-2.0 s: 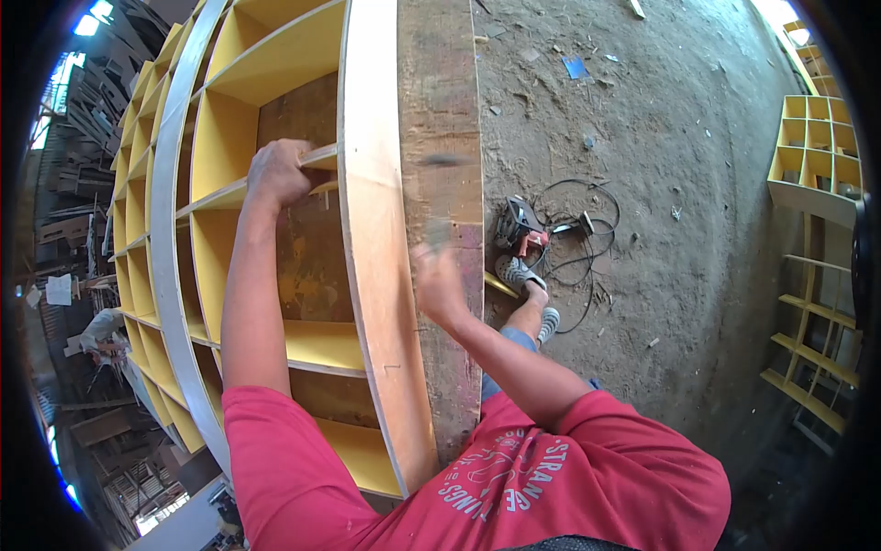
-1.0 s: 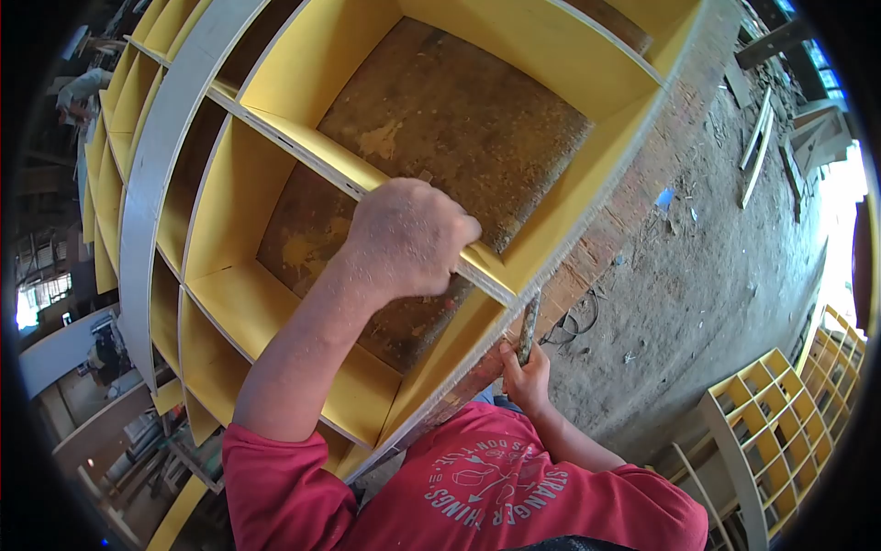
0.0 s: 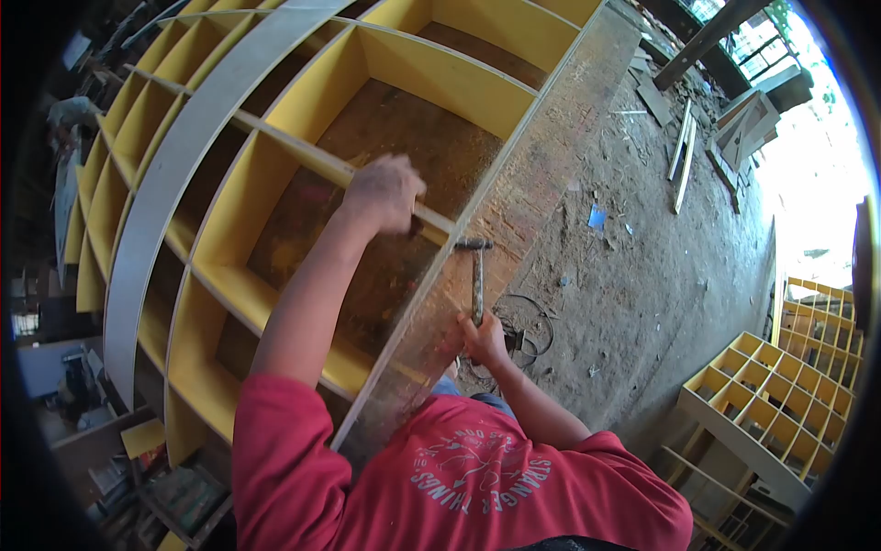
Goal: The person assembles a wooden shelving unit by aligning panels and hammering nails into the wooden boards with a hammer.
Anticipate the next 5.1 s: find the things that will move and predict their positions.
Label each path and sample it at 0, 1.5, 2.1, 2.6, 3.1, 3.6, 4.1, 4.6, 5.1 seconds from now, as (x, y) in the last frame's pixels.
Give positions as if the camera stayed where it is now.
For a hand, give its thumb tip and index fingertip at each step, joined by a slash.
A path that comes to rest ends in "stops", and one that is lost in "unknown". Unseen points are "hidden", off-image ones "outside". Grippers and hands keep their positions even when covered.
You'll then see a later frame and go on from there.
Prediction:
hammer: (478, 280) (384, 465) (441, 420) (401, 398) (401, 398) (401, 398) (401, 398) (426, 363) (458, 370)
small wooden spacer block: hidden hidden hidden hidden hidden (289, 284) (313, 286) (336, 288) (336, 288)
left hand: (397, 214)/(411, 203) (342, 423)/(312, 400) (345, 429)/(312, 403) (356, 435)/(316, 390) (356, 409)/(336, 387) (360, 411)/(344, 393) (363, 415)/(328, 383) (355, 419)/(290, 388) (357, 425)/(307, 384)
right hand: (462, 316)/(467, 320) (407, 481)/(423, 474) (424, 434)/(442, 427) (362, 244)/(349, 235) (373, 216)/(365, 215) (319, 310)/(314, 299) (315, 352)/(319, 331) (418, 416)/(437, 398) (471, 416)/(478, 411)

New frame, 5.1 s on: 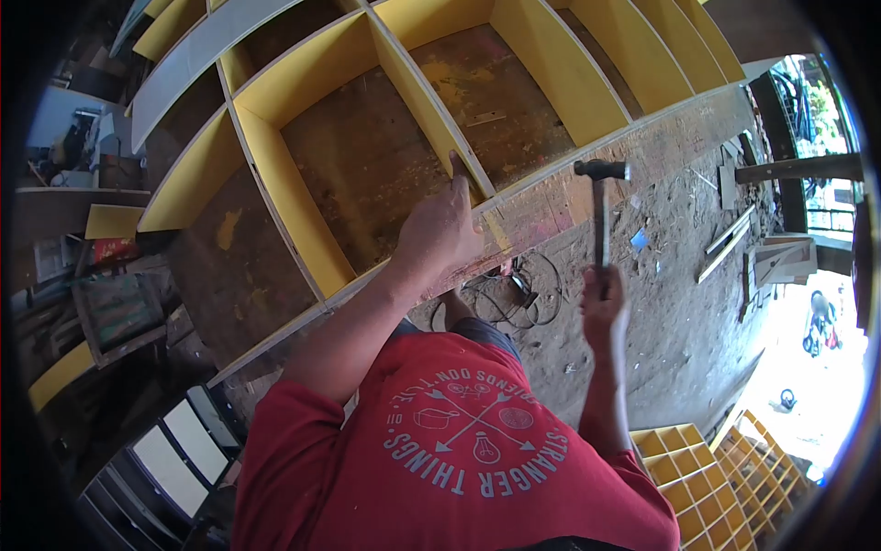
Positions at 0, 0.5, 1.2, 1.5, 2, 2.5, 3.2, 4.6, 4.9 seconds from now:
hammer: (600, 220) (559, 189) (582, 170) (558, 214) (542, 236) (599, 226) (554, 196) (554, 196) (575, 188)
left hand: (472, 229)/(446, 158) (471, 229)/(451, 169) (470, 230)/(451, 153) (481, 204)/(458, 125) (482, 212)/(461, 131) (483, 176)/(430, 143) (488, 171)/(459, 170) (483, 230)/(465, 199) (488, 224)/(495, 170)
right hand: (590, 271)/(589, 274) (585, 224)/(593, 212) (610, 205)/(608, 172) (586, 249)/(590, 217) (571, 270)/(577, 241) (586, 258)/(597, 249) (532, 113)/(525, 110) (551, 212)/(562, 220) (546, 218)/(558, 215)

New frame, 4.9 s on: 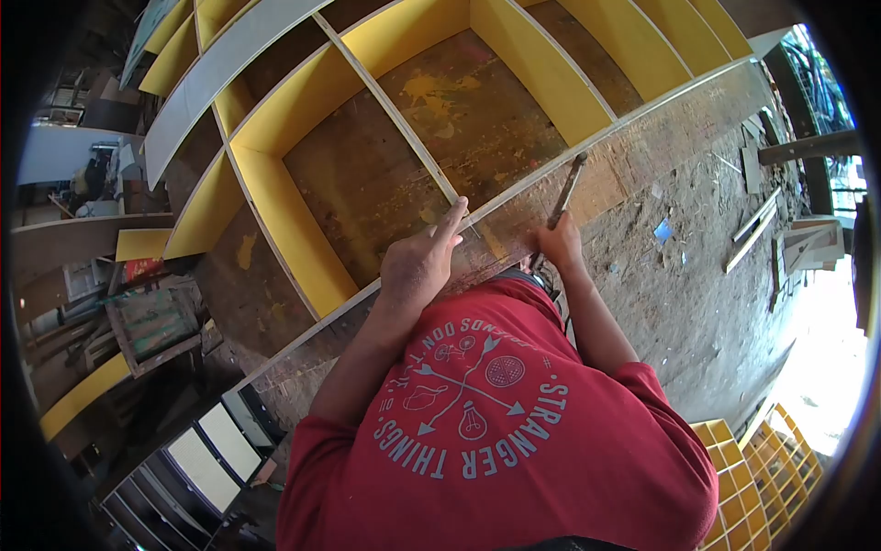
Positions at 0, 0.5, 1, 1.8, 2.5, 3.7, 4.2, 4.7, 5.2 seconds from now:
hammer: (566, 193) (612, 217) (514, 226) (520, 194) (506, 252) (429, 331) (440, 355) (430, 330) (443, 351)
left hand: (462, 244)/(458, 193) (459, 242)/(439, 197) (460, 242)/(443, 193) (460, 242)/(442, 191) (452, 241)/(439, 185) (448, 258)/(457, 190) (446, 248)/(452, 199) stops
right hand: (541, 224)/(556, 220) (618, 247)/(598, 240) (535, 228)/(514, 200) (553, 252)/(546, 201) (547, 288)/(535, 249) (425, 319)/(417, 309) (440, 328)/(429, 312) (431, 311)/(421, 300) (443, 332)/(430, 316)

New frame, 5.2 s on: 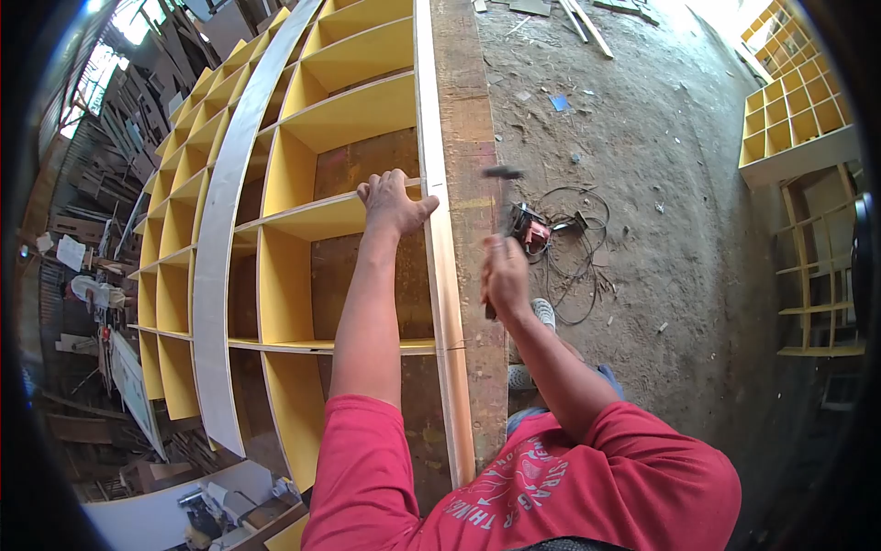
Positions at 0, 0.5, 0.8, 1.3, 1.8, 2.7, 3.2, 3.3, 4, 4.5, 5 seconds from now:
hammer: (498, 220) (538, 219) (568, 221) (461, 232) (502, 215) (493, 200) (510, 238) (511, 241) (491, 167) (379, 205) (399, 206)
left hand: (434, 202)/(404, 185) (433, 207)/(405, 190) (433, 204)/(405, 188) (431, 208)/(404, 185) (435, 210)/(402, 187) (392, 207)/(390, 201) (394, 206)/(393, 210) (394, 208)/(392, 211) (389, 203)/(385, 203) (340, 219)/(341, 212) (342, 218)/(340, 209)
right hand: (498, 235)/(484, 246) (501, 235)/(492, 235) (548, 220)/(532, 218) (476, 238)/(467, 245) (498, 231)/(485, 245) (491, 219)/(495, 227) (493, 227)/(497, 229) (493, 227)/(496, 228) (490, 176)/(490, 178) (408, 179)/(395, 193) (416, 211)/(419, 211)

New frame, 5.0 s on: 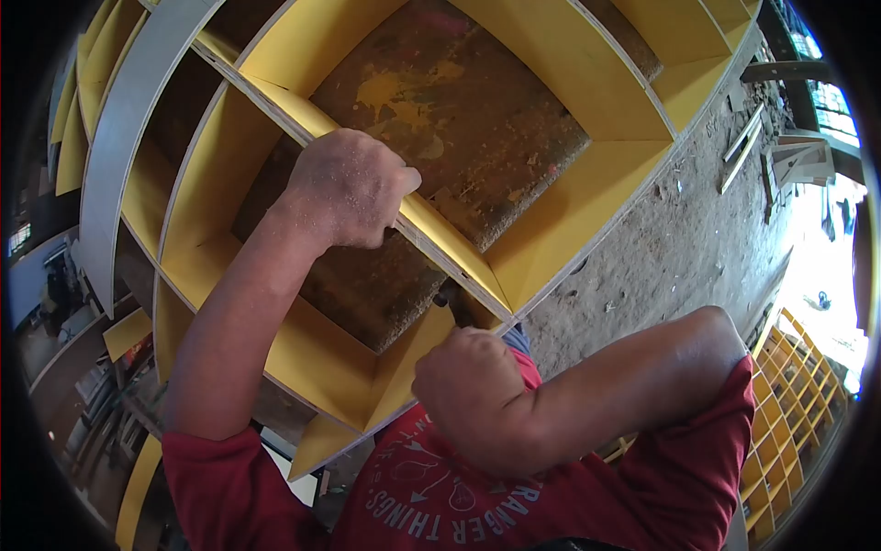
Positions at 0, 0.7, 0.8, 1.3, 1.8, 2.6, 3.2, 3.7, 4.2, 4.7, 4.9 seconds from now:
hammer: (458, 311) (445, 338) (444, 381) (629, 330) (504, 356) (553, 393) (464, 339) (475, 333) (498, 347) (484, 332) (463, 334)
left hand: (368, 205)/(376, 197) (364, 206)/(381, 196) (364, 205)/(382, 195) (393, 210)/(387, 190) (406, 230)/(389, 200) (412, 239)/(389, 204) (413, 240)/(389, 206) (412, 243)/(390, 208) (411, 239)/(389, 205) (410, 238)/(391, 202) (406, 231)/(392, 209)
right hand: (470, 379)/(472, 378) (502, 429)/(492, 387) (518, 416)/(509, 368) (598, 377)/(585, 367) (487, 370)/(468, 367) (542, 400)/(528, 386) (495, 368)/(478, 358) (461, 352)/(441, 353) (463, 349)/(446, 353) (457, 359)/(443, 357) (439, 367)/(447, 366)

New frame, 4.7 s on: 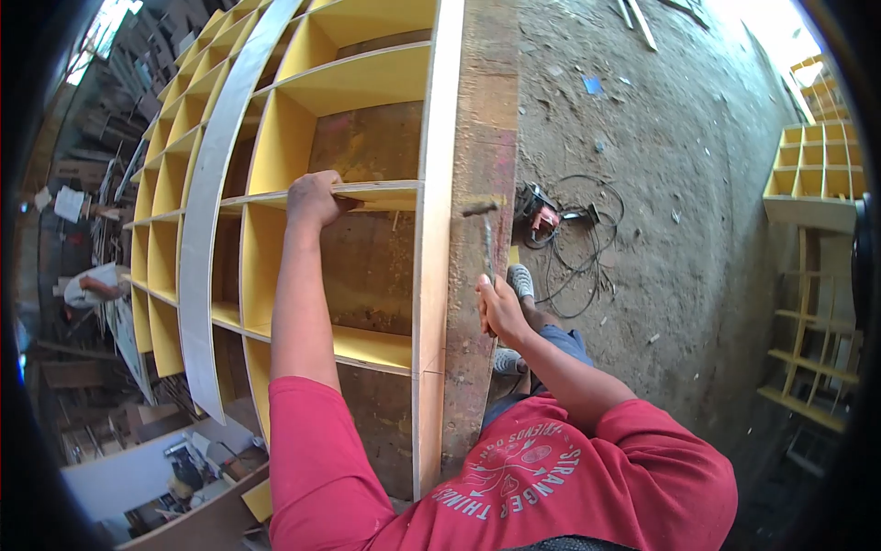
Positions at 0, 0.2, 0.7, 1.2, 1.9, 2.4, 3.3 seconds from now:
hammer: (489, 252) (471, 262) (424, 239) hidden hidden hidden hidden
small wooden spacer block: (395, 220) hidden hidden hidden (372, 305) (351, 286) (382, 289)
left hand: (360, 203)/(338, 192) (356, 201)/(336, 191) (352, 225)/(305, 226) (395, 225)/(389, 222) (373, 314)/(358, 310) (356, 300)/(345, 299) (422, 384)/(396, 369)
right hand: (477, 281)/(475, 294) (464, 293)/(482, 298) (397, 202)/(414, 174) (401, 197)/(414, 185) (373, 110)/(393, 112) (383, 88)/(387, 93) (378, 295)/(375, 282)

